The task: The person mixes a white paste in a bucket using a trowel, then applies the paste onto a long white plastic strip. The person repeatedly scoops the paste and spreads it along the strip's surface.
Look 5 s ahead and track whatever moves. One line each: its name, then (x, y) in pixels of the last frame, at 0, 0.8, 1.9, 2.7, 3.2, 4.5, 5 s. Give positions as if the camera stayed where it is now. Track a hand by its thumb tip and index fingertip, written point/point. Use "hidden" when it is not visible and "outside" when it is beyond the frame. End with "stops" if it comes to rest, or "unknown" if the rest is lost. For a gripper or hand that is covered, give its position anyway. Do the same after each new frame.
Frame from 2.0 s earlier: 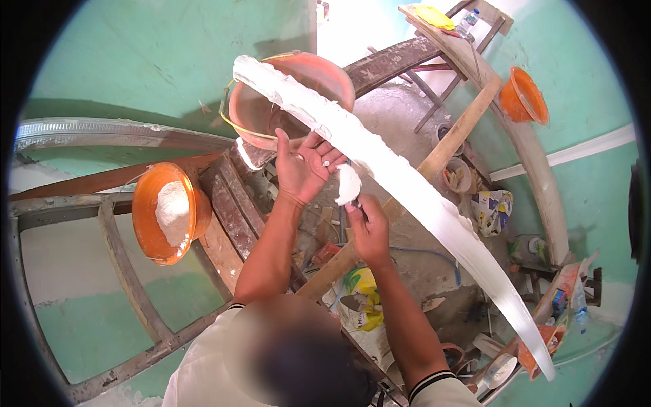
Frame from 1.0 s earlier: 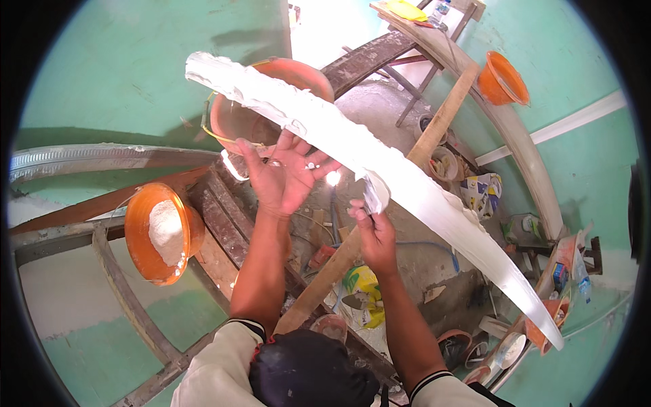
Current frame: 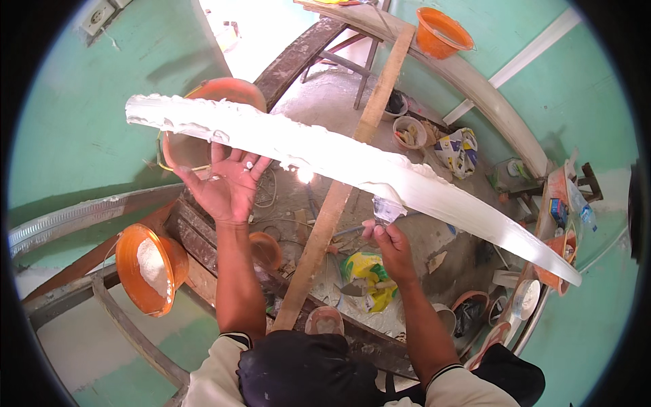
long white molding strip: (361, 167) (364, 168) (379, 173) (363, 161) (346, 138) (379, 172) (399, 181)
small metal trowel: (384, 214) (354, 205) (437, 236) (360, 213) (309, 162) (425, 226) (446, 231)
left hand: (174, 169)/(226, 124) (171, 171)/(221, 121) (167, 172)/(210, 121) (162, 168)/(211, 115) (157, 170)/(225, 112) (166, 172)/(214, 120) (170, 166)/(217, 118)
right hand: (376, 230)/(366, 225) (345, 223)/(331, 223) (418, 241)/(406, 240) (353, 231)/(338, 231) (290, 191)/(278, 195) (415, 238)/(403, 237) (437, 249)/(426, 251)

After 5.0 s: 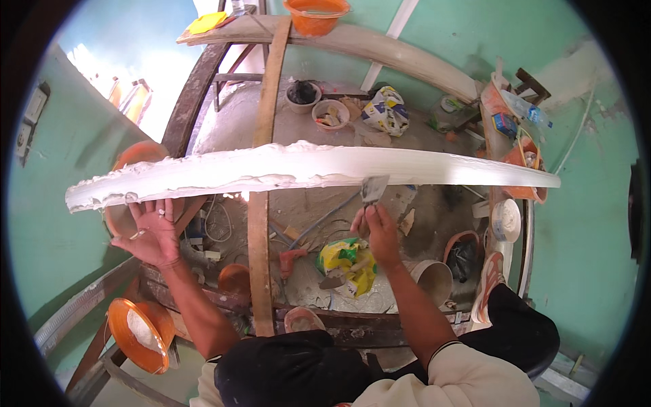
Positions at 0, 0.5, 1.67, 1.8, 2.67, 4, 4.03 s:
long white molding strip: (315, 166) (287, 168) (436, 176) (436, 176) (436, 176) (357, 168) (360, 170)
small metal trowel: (372, 193) (362, 207) (512, 226) (505, 232) (492, 223) hidden hidden
left hand: (110, 242)/(132, 186) (122, 236)/(148, 186) (450, 265)/(435, 262) (482, 251)/(477, 238) (479, 252)/(481, 234) (312, 211)/(323, 172) (308, 213)/(320, 174)
right hand: (370, 214)/(361, 220) (358, 228)/(365, 224) (521, 225)/(521, 228) (514, 226)/(513, 228) (504, 223)/(501, 221) (406, 180)/(407, 186) (403, 178)/(403, 183)

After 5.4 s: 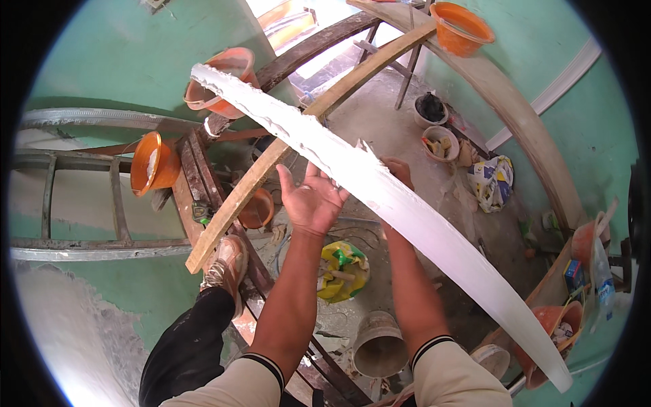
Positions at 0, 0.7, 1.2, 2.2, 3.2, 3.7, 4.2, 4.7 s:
long white molding strip: (387, 196) (388, 200) (396, 209) (393, 215) (473, 260) (473, 260) (473, 260) (424, 242)
small metal trowel: (366, 151) hidden hidden (431, 192) (492, 371) (480, 368) (479, 324) (439, 199)
left hand: (276, 166)/(325, 143) (276, 167)/(324, 143) (277, 166)/(325, 142) (268, 171)/(311, 145) (446, 372)/(471, 351) (444, 374)/(472, 354) (425, 278)/(438, 274) (439, 258)/(439, 247)
right hand: (373, 173)/(380, 160) (397, 197)/(400, 186) (421, 222)/(423, 209) (423, 200)/(414, 200) (489, 383)/(489, 382) (488, 376)/(488, 374) (478, 344)/(475, 345) (437, 232)/(436, 214)

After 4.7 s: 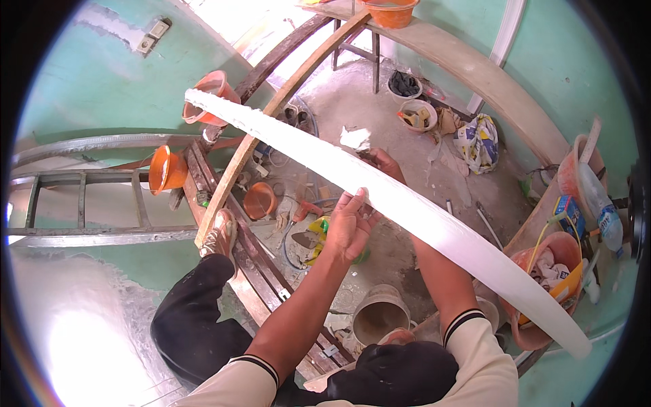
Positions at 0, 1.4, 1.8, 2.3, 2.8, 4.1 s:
long white molding strip: (387, 195) (386, 197) (389, 200) (392, 199) (399, 205) (402, 208)
small metal trowel: (358, 142) (365, 155) (419, 189) (420, 190) (457, 216) (434, 179)
right hand: (363, 170)/(361, 157) (365, 163)/(360, 159) (412, 192)/(411, 182) (412, 195)/(412, 183) (446, 223)/(445, 210) (426, 197)/(427, 190)

